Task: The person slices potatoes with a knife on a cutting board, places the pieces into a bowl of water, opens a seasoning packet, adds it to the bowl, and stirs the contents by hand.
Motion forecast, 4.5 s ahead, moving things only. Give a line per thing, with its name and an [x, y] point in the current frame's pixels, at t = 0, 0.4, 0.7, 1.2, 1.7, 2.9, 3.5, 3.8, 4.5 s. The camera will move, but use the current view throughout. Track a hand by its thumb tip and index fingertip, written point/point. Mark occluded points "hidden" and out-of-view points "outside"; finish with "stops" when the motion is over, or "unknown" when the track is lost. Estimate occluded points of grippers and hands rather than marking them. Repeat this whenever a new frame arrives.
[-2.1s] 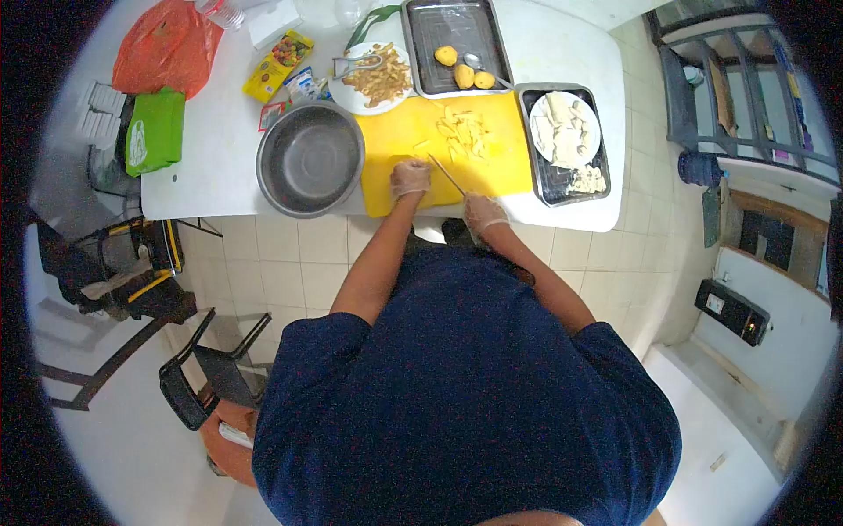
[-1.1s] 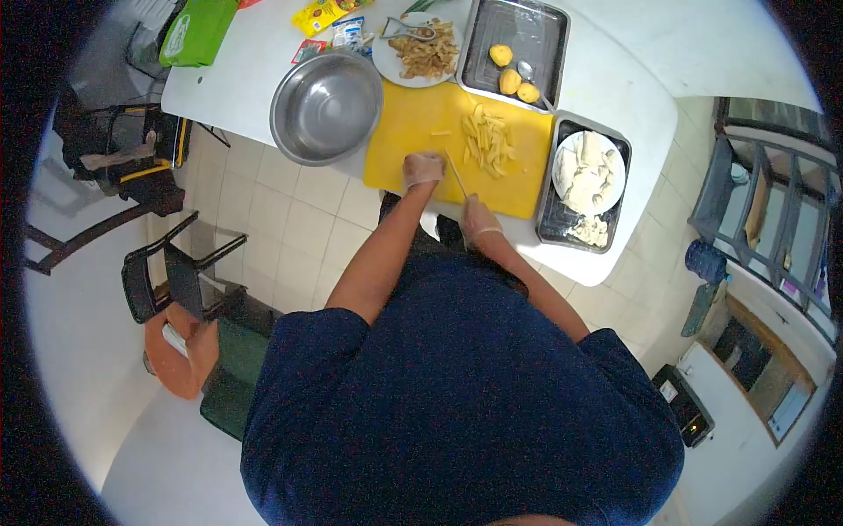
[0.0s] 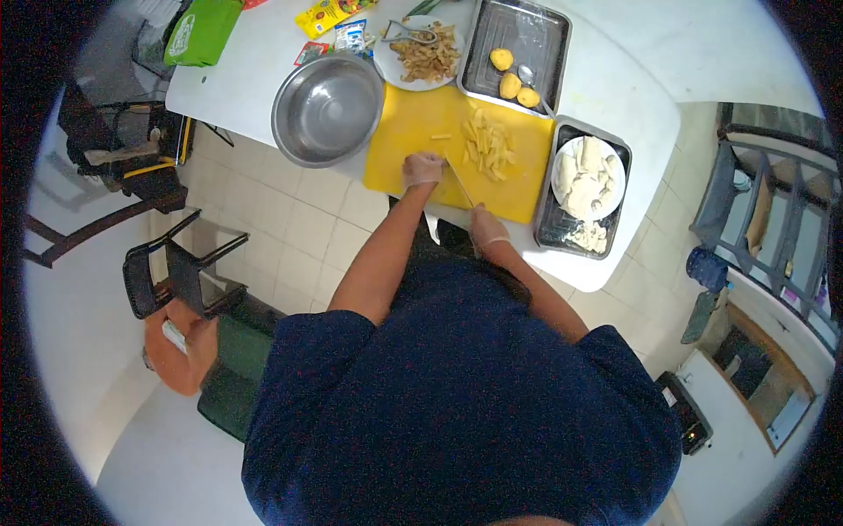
kitchen knife: [466, 195] [467, 183] [458, 185] [456, 190] [462, 197] [494, 190] [527, 174] [522, 162] [515, 166]
left hand: [438, 159]/[434, 163] [437, 158]/[435, 164] [440, 159]/[436, 164] [441, 157]/[436, 161] [441, 157]/[435, 159] [454, 149]/[452, 152] [463, 120]/[473, 110] [466, 108]/[482, 95] [461, 118]/[472, 108]
right hand: [473, 217]/[478, 215] [478, 209]/[482, 209] [470, 204]/[475, 207] [463, 209]/[468, 208] [473, 219]/[477, 218] [497, 205]/[503, 209] [527, 187]/[529, 190] [519, 179]/[522, 180] [506, 185]/[512, 185]

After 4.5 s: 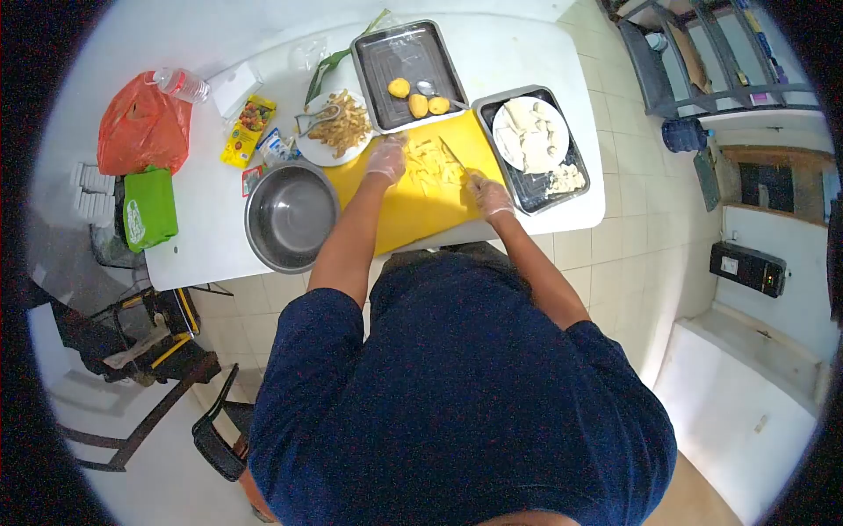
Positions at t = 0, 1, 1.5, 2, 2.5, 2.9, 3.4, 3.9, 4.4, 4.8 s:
kitchen knife: [462, 166] [465, 164] [479, 170] stops
large bunch of potato strips: [433, 163] [433, 163] [428, 160] [427, 157] [423, 154] [419, 163] [423, 164] [409, 168] [331, 192] [304, 206]
left hand: [399, 158]/[402, 144] [410, 165]/[402, 149] [411, 152]/[409, 135] [416, 159]/[413, 138] [418, 156]/[417, 139] [398, 155]/[410, 143] [408, 148]/[416, 143] [385, 155]/[398, 147] [298, 190]/[312, 175] [264, 216]/[281, 200]
right hand: [468, 186]/[474, 182] [465, 176]/[471, 167] [426, 179]/[445, 151] [429, 165]/[442, 144] [423, 153]/[426, 138] [433, 146]/[423, 143] [434, 147]/[425, 146] [420, 148]/[412, 146] [326, 170]/[322, 171] [297, 182]/[290, 190]

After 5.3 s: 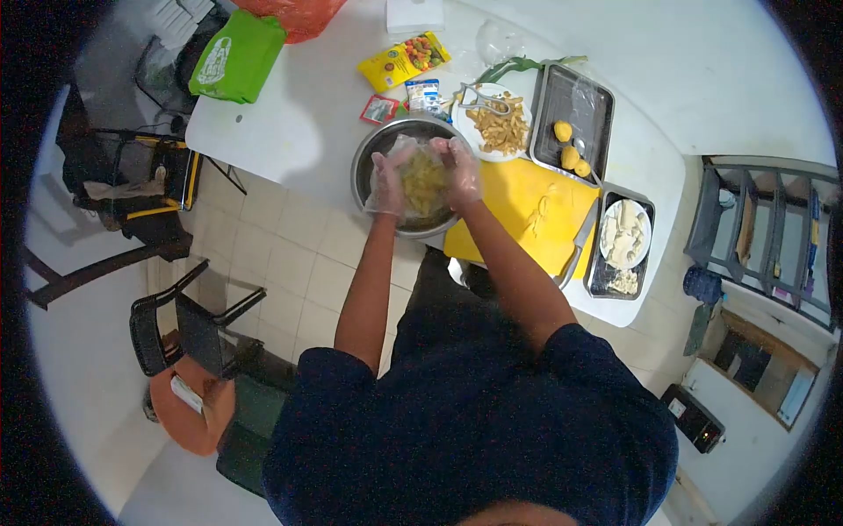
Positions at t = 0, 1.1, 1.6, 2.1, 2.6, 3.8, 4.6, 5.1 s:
small handful of potato strips: [539, 217] [539, 217] [533, 227] [529, 228] [530, 230] [482, 197] hidden hidden
few loose potato strips: hidden hidden hidden hidden hidden [556, 216] [552, 226] [549, 232]
left hand: [377, 151]/[413, 149] [532, 245]/[524, 202] [533, 235]/[519, 200] [529, 232]/[522, 215] [524, 231]/[521, 226] [459, 192]/[465, 186] [512, 200]/[510, 197] [512, 210]/[511, 204]
right hand: [452, 142]/[438, 145] [558, 202]/[571, 184] [532, 228]/[535, 198] [528, 237]/[528, 214] [530, 232]/[534, 223] [489, 187]/[478, 186] [540, 215]/[533, 199] [546, 253]/[539, 239]

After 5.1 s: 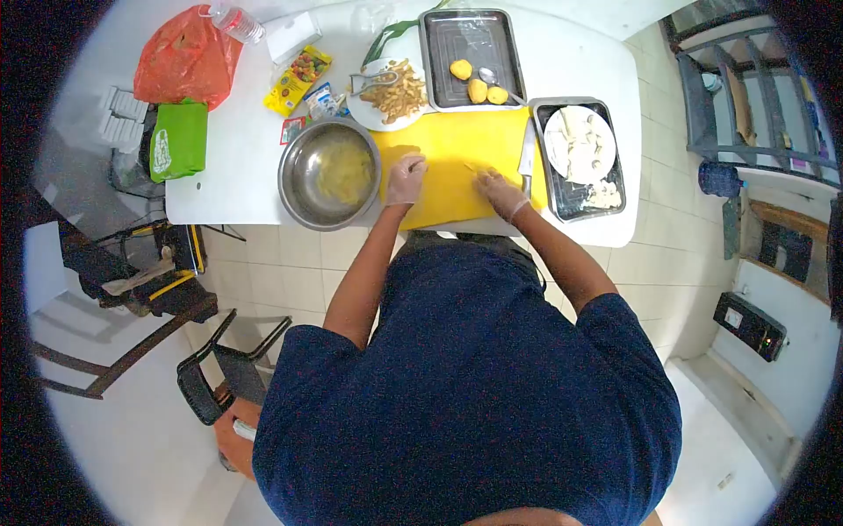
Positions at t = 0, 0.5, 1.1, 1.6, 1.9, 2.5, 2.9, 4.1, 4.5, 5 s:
few loose potato strips: [474, 171] [482, 169] [485, 179] [484, 179] [476, 178] [358, 167] hidden hidden hidden hidden
left hand: [424, 165]/[424, 161] [464, 173]/[465, 161] [478, 182]/[477, 180] [478, 186]/[477, 181] [475, 183]/[472, 176] [358, 168]/[357, 157] [349, 170]/[347, 146] [348, 201]/[356, 188] [336, 167]/[336, 162] [343, 194]/[338, 180]
right hand: [489, 194]/[477, 183] [491, 182]/[488, 177] [485, 182]/[486, 179] [482, 185]/[484, 184] [474, 184]/[480, 179] [373, 170]/[371, 161] [393, 158]/[395, 150] [458, 191]/[465, 187] [459, 198]/[466, 193] [455, 202]/[463, 196]

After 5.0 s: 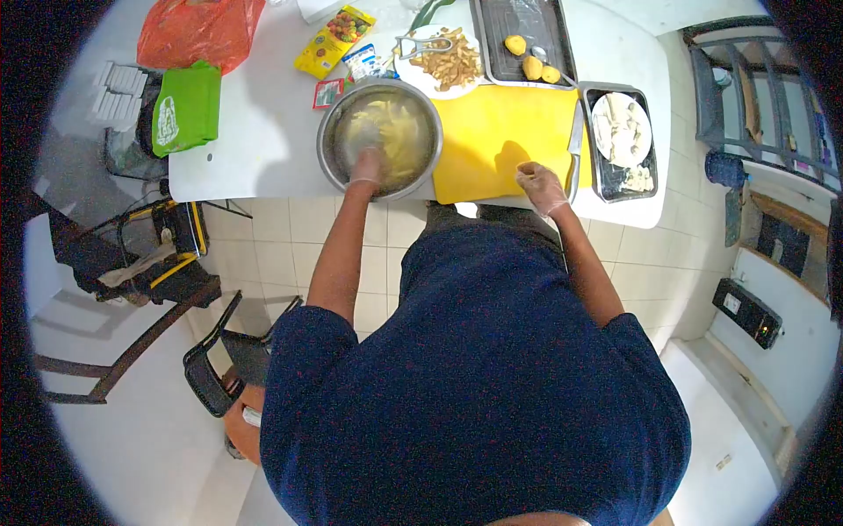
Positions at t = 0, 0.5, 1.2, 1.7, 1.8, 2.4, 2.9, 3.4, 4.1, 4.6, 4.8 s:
large bunch of potato strips: [389, 137] [383, 131] [386, 132] [393, 145] [395, 145] [393, 139] [405, 148] [395, 148] [387, 148] [396, 138] [397, 142]
left hand: [387, 163]/[381, 148] [409, 154]/[415, 140] [395, 169]/[392, 148] [404, 137]/[402, 134] [390, 126]/[387, 123] [385, 103]/[383, 108] [406, 120]/[424, 135] [393, 149]/[397, 136] [376, 147]/[373, 138] [407, 177]/[404, 160] [403, 163]/[411, 147]
right hand: [518, 176]/[523, 171] [523, 177]/[527, 170] [520, 177]/[524, 169] [523, 175]/[528, 168] [525, 175]/[530, 168] [526, 175]/[532, 168] [522, 176]/[527, 170] [525, 172]/[530, 164] [539, 176]/[543, 167] stops

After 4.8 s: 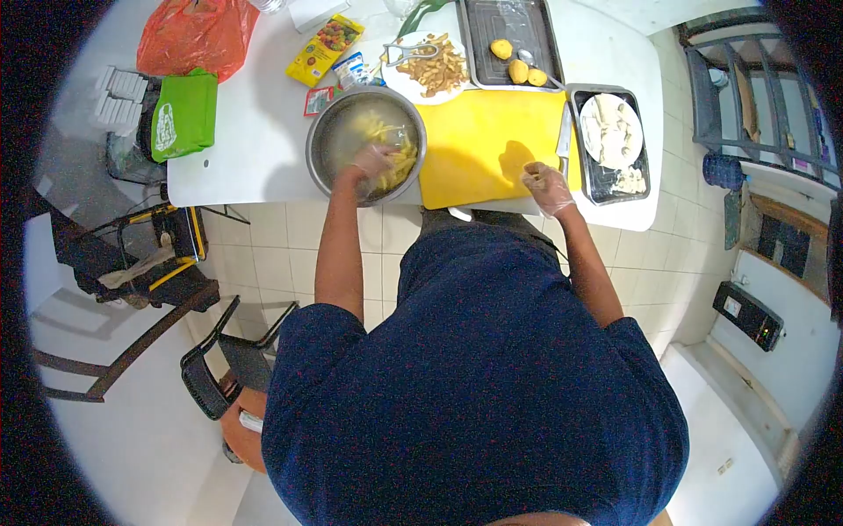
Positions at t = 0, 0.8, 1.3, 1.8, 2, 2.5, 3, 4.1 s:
left hand: [390, 168]/[399, 153] [407, 158]/[398, 130] [401, 168]/[398, 158] [372, 162]/[365, 146] [371, 156]/[360, 134] [379, 163]/[371, 124] [392, 187]/[390, 165] [369, 136]/[363, 128]

